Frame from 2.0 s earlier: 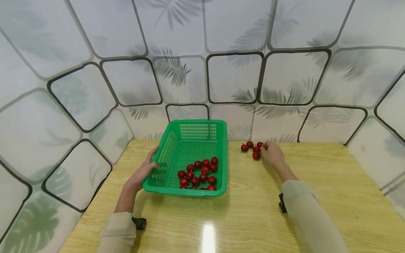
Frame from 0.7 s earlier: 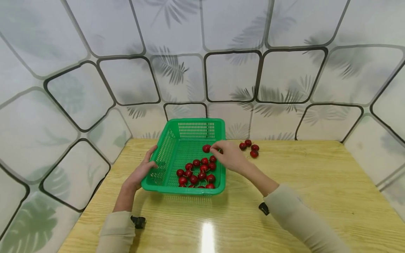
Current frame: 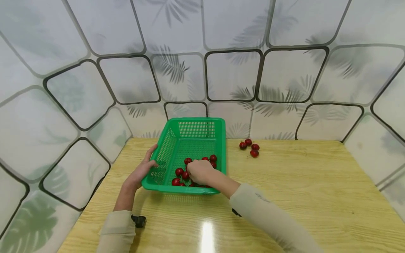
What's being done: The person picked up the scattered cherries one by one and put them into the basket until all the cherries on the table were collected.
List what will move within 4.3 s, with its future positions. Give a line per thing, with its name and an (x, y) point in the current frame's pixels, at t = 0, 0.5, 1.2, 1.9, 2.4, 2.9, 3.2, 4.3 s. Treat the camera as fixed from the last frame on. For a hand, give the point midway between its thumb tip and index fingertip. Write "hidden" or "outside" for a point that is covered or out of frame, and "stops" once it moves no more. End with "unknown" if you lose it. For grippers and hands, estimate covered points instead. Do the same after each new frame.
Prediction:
right hand: (194, 174) (192, 177) (218, 141) (248, 157) (249, 159) (251, 157) (248, 148) (204, 175)

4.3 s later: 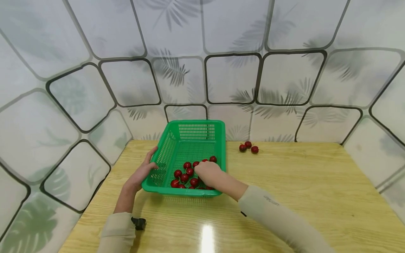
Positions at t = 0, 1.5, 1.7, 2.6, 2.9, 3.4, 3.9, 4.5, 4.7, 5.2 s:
red cherry: (254, 150) (254, 150) (254, 150) (254, 150) (256, 149) (237, 136) hidden hidden hidden hidden
right hand: (204, 176) (264, 153) (263, 154) (260, 152) (261, 152) (240, 143) (207, 170) (198, 171) (198, 167) (210, 145)

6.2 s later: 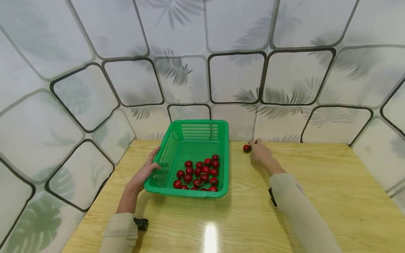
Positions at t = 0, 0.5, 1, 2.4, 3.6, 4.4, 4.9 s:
red cherry: (247, 148) (247, 148) (247, 148) (247, 148) hidden (263, 160) (253, 149)
right hand: (251, 146) (257, 150) (267, 155) (201, 172) (246, 149) (270, 160) (257, 152)

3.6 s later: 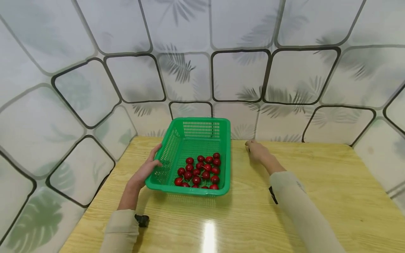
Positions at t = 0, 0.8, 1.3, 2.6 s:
red cherry: hidden (265, 159) (255, 148) hidden
right hand: (247, 148) (272, 159) (259, 151) (203, 168)

